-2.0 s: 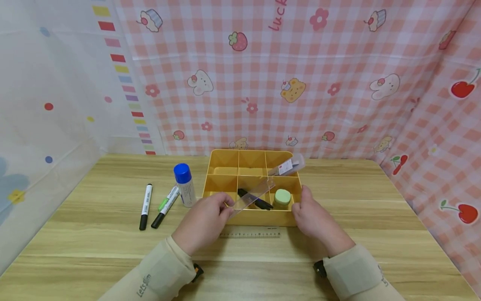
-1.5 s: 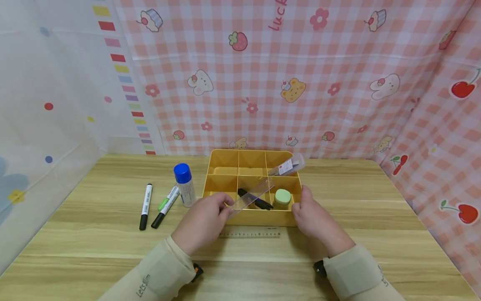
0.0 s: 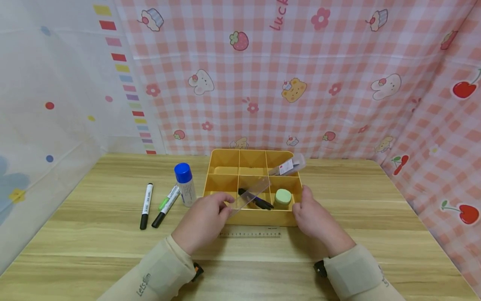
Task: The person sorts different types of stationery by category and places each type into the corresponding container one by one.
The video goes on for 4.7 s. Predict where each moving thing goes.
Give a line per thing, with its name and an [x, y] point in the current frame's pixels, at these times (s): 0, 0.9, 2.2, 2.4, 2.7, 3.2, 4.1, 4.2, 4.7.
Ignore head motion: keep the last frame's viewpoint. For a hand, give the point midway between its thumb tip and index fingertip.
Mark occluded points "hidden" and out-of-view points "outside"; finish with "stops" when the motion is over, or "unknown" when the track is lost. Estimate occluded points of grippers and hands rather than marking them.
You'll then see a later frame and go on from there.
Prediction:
clear plastic ruler: [248, 196] [247, 194] [219, 187] [219, 193] [217, 200] stops
left hand: [233, 202] [233, 201] [209, 196] [209, 198] [212, 198] [229, 216] [227, 232] stops

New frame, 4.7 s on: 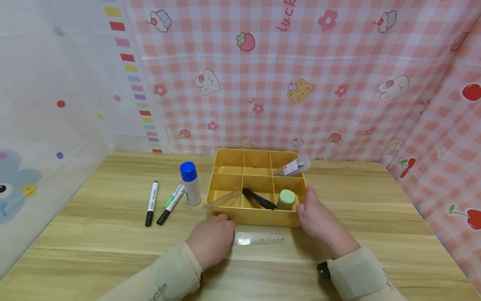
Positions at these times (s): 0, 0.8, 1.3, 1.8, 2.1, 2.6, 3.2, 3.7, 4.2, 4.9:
clear plastic ruler with black markings: [254, 239] [231, 184] [225, 187] [220, 196] [217, 200] [218, 200] [222, 199] [220, 205] stops
glue bottle with blue cap: [191, 184] [191, 184] [191, 184] [191, 184] [191, 184] [191, 184] [191, 184] [191, 184] [193, 182] [239, 151]
left hand: [229, 231] [221, 199] [209, 196] [204, 202] [200, 200] [204, 198] [210, 198] [193, 163] [199, 165] [234, 145]

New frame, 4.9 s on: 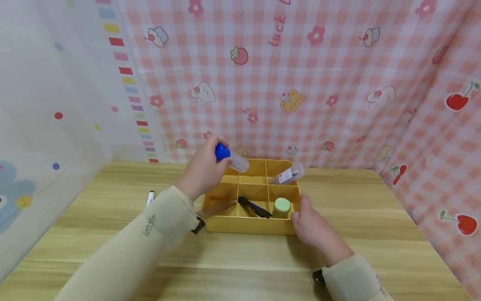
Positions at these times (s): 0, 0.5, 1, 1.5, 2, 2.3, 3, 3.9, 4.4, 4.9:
glue bottle with blue cap: [232, 159] [239, 167] [246, 176] [245, 180] stops
white marker with black cap: [150, 198] [150, 198] [150, 198] [150, 198] [150, 198] [147, 203] [145, 208] [172, 178] [210, 173] [217, 182]
left hand: [229, 153] [239, 163] [246, 173] [249, 177] [239, 165] [193, 159] [151, 212] [173, 183] [204, 179] [213, 181]

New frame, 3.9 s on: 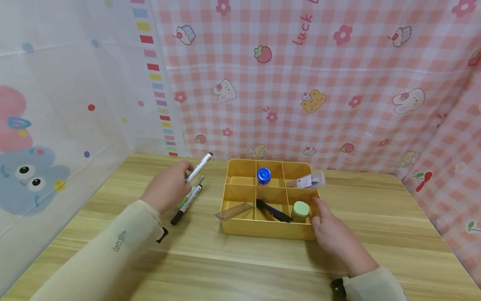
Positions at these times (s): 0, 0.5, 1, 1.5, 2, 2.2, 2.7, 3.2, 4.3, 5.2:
white marker with black cap: [195, 171] [230, 168] [236, 178] stops
white marker with black cap: [186, 205] [186, 205] [186, 205] [186, 205] [186, 205] [186, 205] [196, 198] [194, 191] [230, 161] [243, 172]
left hand: [192, 177] [223, 174] [231, 177] [233, 179] [204, 180] [199, 198] [190, 205] [186, 201] [221, 164] [233, 175]

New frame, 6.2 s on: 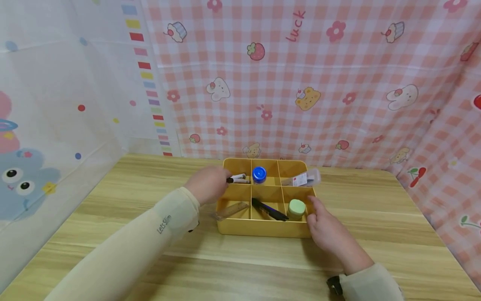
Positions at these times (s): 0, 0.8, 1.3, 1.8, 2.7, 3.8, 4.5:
silver and green utility knife: hidden hidden hidden [188, 188] [190, 189] [202, 177] [209, 172]
left hand: [228, 184] [223, 178] [202, 183] [191, 210] [187, 204] [197, 185] [202, 181]

